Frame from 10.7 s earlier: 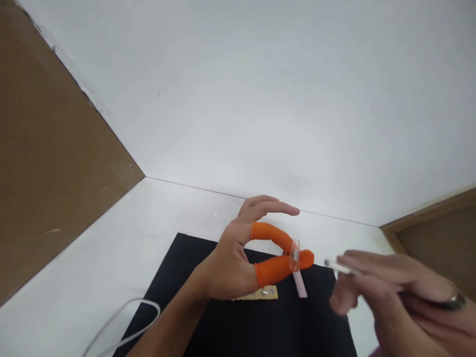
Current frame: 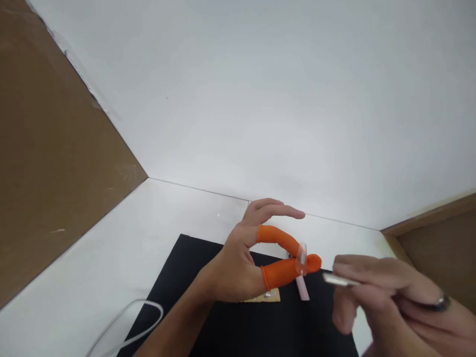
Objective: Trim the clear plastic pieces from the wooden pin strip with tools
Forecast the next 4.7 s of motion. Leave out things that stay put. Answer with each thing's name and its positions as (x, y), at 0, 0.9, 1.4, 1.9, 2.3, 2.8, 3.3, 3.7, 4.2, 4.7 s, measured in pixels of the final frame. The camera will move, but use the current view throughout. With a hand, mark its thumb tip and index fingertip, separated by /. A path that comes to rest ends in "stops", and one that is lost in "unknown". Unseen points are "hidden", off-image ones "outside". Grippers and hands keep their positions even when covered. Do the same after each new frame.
metal cuticle pusher tool: (383, 293) (392, 305) (384, 293) (373, 290) (365, 289) (382, 290) (367, 291) (392, 278) (376, 280) (363, 281)
right hand: (339, 271)/(335, 263) (347, 286)/(342, 273) (345, 277)/(342, 269) unknown

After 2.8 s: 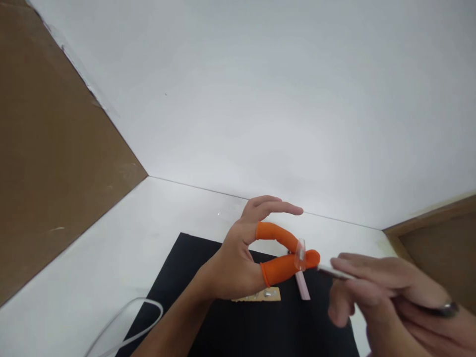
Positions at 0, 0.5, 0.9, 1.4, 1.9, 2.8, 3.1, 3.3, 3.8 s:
metal cuticle pusher tool: (383, 290) (368, 291) (394, 277) (377, 279) (364, 280) (372, 289) (375, 275) (373, 288) (394, 268)
right hand: (341, 268)/(334, 264) (338, 268)/(330, 264) (359, 255)/(355, 256) (339, 260)/(334, 254) (338, 262)/(330, 259) (337, 268)/(328, 266) (347, 264)/(337, 262) (339, 271)/(328, 266) (359, 250)/(353, 249)

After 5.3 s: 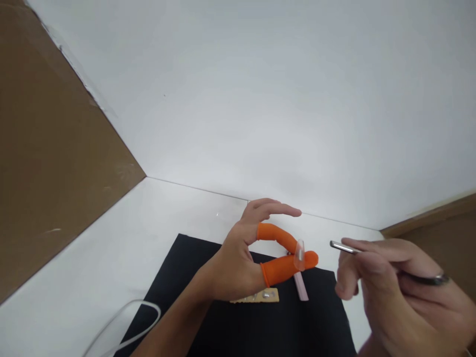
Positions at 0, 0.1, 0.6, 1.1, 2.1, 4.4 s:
metal cuticle pusher tool: (387, 266) (384, 273) (374, 272) (374, 283) (383, 273) (384, 280)
right hand: (353, 248)/(345, 246) (348, 259)/(340, 253) (341, 260)/(331, 257) (338, 269)/(328, 261) (343, 260)/(333, 257) (355, 257)/(344, 257)

